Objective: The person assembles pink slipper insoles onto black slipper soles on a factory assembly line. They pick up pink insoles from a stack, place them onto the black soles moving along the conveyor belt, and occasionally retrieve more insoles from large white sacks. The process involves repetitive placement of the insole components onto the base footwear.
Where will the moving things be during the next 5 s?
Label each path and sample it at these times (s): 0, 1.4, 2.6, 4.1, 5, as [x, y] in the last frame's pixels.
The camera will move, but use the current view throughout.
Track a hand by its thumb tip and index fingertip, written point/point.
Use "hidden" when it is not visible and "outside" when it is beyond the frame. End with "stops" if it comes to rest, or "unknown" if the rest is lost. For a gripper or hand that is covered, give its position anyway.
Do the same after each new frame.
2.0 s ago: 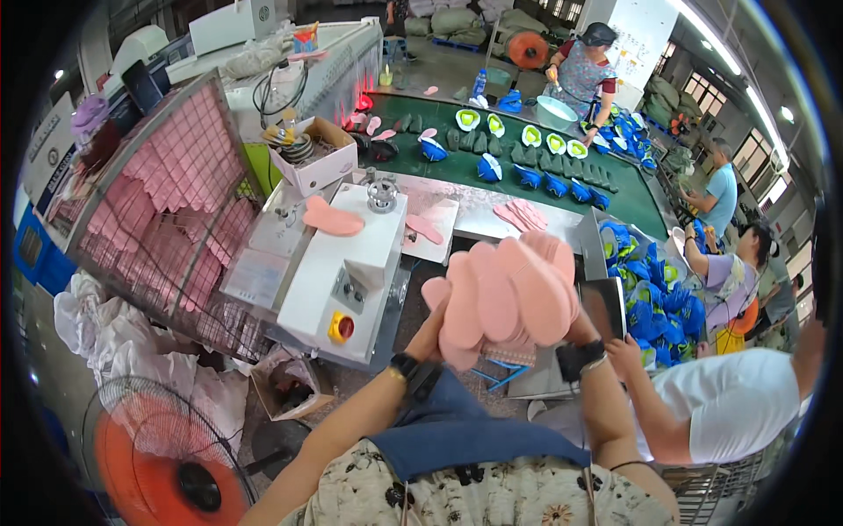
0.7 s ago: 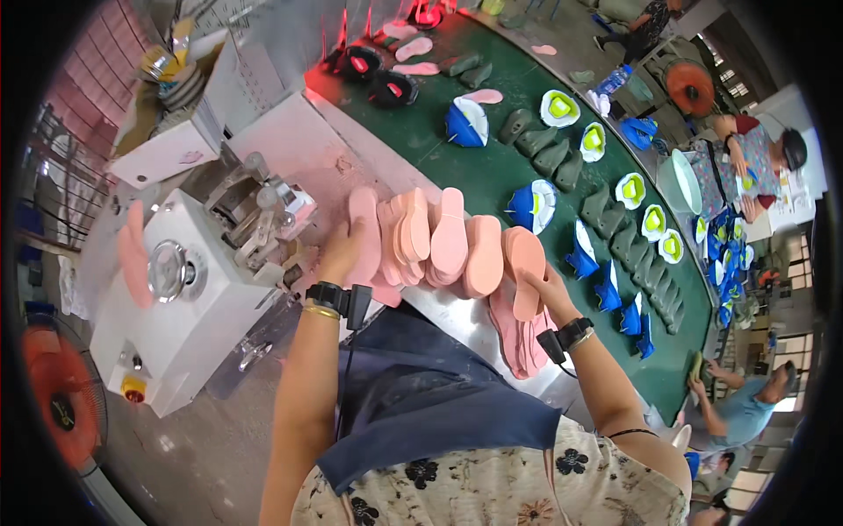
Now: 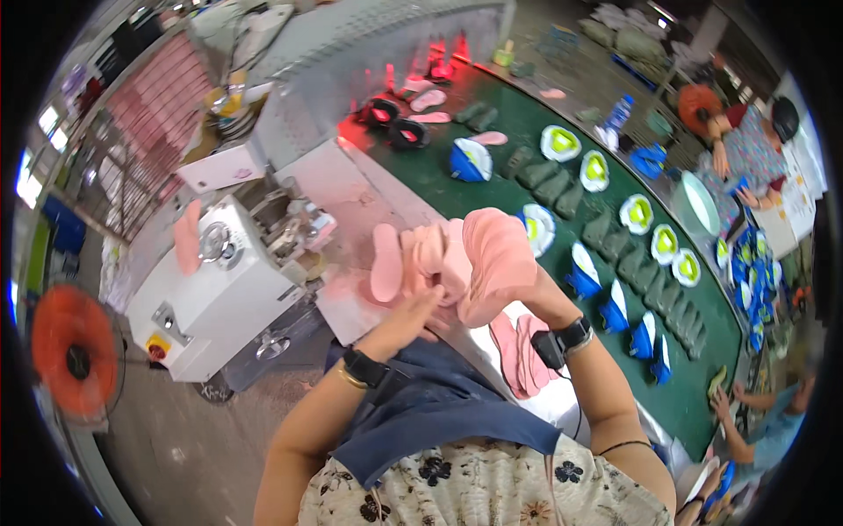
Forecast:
stack of pink insoles: [495, 263] [374, 348] [374, 363] [346, 386] [329, 384]
small bundle of pink insoles: [507, 256] [414, 332] [479, 274] [485, 264] [485, 264]
pink insole: hidden hidden hidden [362, 301] [350, 192]
left hand: [437, 288]/[449, 302] [378, 326]/[370, 308] [387, 362]/[383, 330] [328, 375]/[353, 358] [306, 373]/[333, 349]
right hand: [501, 292]/[494, 249] [408, 349]/[401, 346] [474, 297]/[506, 260] [379, 279]/[379, 268] [349, 204]/[356, 209]

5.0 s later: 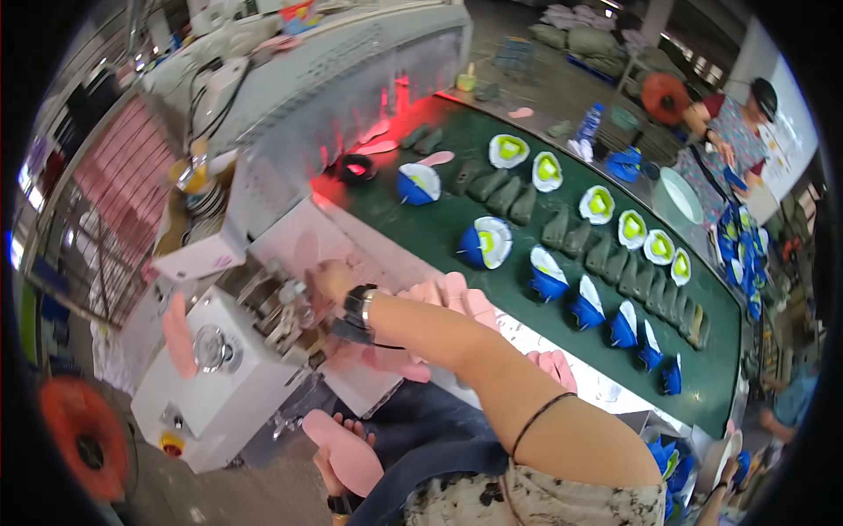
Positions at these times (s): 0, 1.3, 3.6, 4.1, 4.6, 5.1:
stack of pink insoles: [342, 451] [360, 406] [386, 445] [370, 427] [369, 392] [372, 421]
pink insole: [311, 270] [454, 148] stops
pink insole: hidden hidden [367, 204] [488, 169] [468, 149] [468, 149]
left hand: [320, 449]/[335, 417] [356, 408]/[353, 397] [378, 451]/[385, 439] [349, 428]/[363, 412] [368, 389]/[368, 376] [367, 412]/[368, 396]
right hand: [311, 271]/[319, 274] [375, 413]/[363, 382] [371, 227]/[370, 225] [470, 180]/[471, 181] [389, 390]/[379, 351] [396, 413]/[389, 381]

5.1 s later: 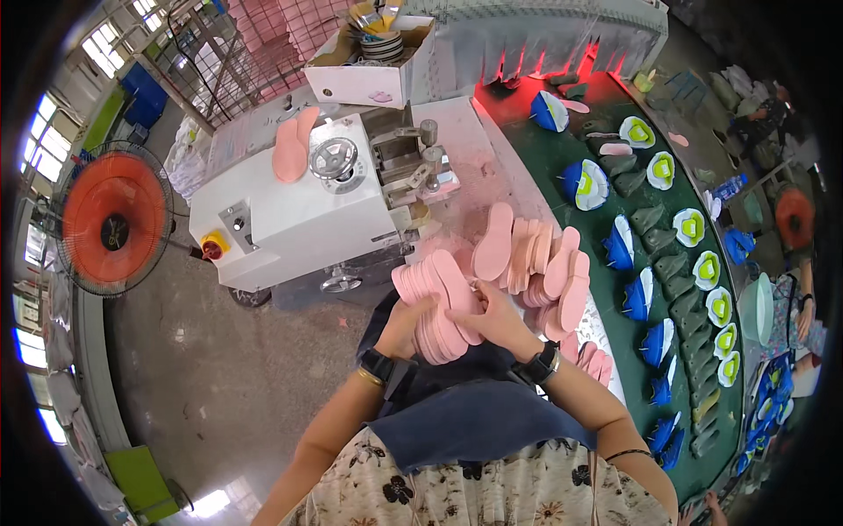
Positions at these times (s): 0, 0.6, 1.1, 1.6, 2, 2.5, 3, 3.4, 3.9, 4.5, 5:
stack of pink insoles: [429, 309] [412, 350] [398, 338] [411, 328] [442, 284] [425, 316] [425, 318] [415, 326] [416, 359] [407, 350] [416, 338]
pink insole: [456, 295] [450, 186] [469, 148] [635, 164] [633, 149] stops
pink insole: hidden hidden hidden hidden hidden [453, 311] [457, 293] [478, 276] [476, 169] [586, 142] [646, 168]
left hand: [432, 298]/[438, 287] [411, 349]/[438, 320] [389, 333]/[408, 326] [403, 317]/[411, 318] [443, 287]/[445, 278] [441, 301]/[443, 288] [435, 303]/[438, 290] [418, 310]/[423, 302] [416, 351]/[428, 339] [401, 346]/[411, 345] [401, 327]/[415, 328]
right hand: [457, 310]/[465, 283] [462, 189]/[474, 185] [454, 161]/[455, 166] [613, 165]/[614, 165] [473, 280]/[477, 258] [456, 325]/[459, 307] [448, 331]/[456, 305] [485, 285]/[482, 279] [496, 203]/[503, 192] [558, 155]/[555, 160] [582, 165]/[583, 160]

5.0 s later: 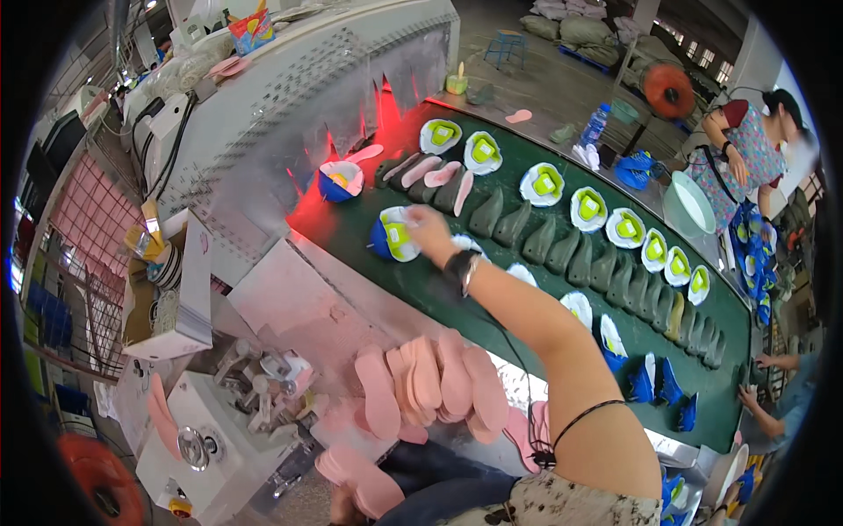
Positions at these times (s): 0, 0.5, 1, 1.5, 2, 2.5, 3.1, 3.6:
stack of pink insoles: [360, 480] [361, 466] [379, 495] [365, 496] [370, 482] [359, 469] [362, 490] [370, 489]
pink insole: hidden [368, 474] [317, 384] [311, 351] [518, 208] [502, 196] stops
pink insole: hidden hidden hidden hidden hidden hidden [364, 491] [383, 483]
left hand: [341, 481]/[354, 471] [358, 460]/[356, 441] [367, 492]/[376, 477] [353, 498]/[364, 481] [349, 479]/[362, 461] [370, 470]/[360, 447] [362, 481]/[361, 462] [358, 482]/[360, 465]
right hand: [398, 240]/[398, 232] [379, 456]/[373, 434] [324, 361]/[334, 337] [309, 343]/[312, 335] [506, 218]/[509, 216] [377, 472]/[369, 453] [379, 480]/[374, 450] [390, 458]/[385, 443]

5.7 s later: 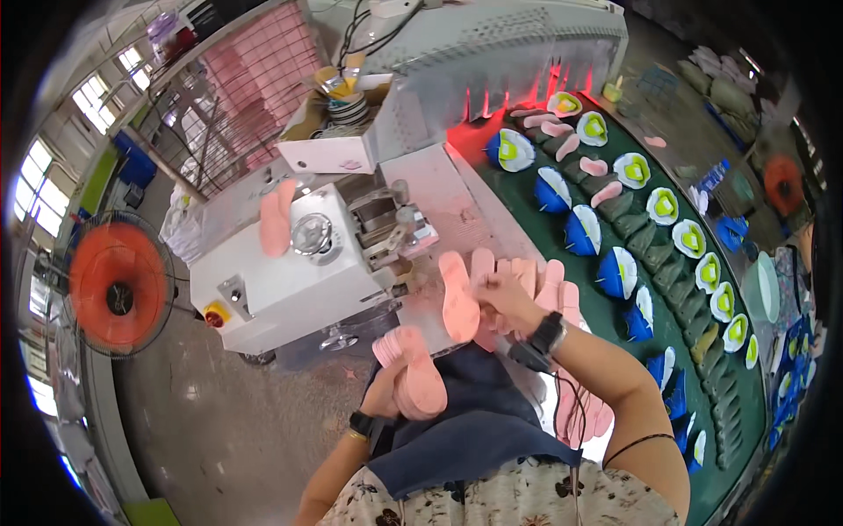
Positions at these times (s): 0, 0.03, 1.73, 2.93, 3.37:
stack of pink insoles: [411, 372] [411, 379] [436, 348] [413, 400] [400, 398]
pink insole: [457, 296] [452, 289] [630, 196] stops
left hand: [408, 356]/[422, 351] [406, 363]/[421, 358] [432, 343]/[435, 332] [408, 396]/[426, 379] [395, 393]/[415, 394]
right hand: [466, 291]/[468, 295] [465, 282]/[467, 287] [457, 327]/[457, 330] [467, 250]/[471, 231] [442, 221]/[444, 221]

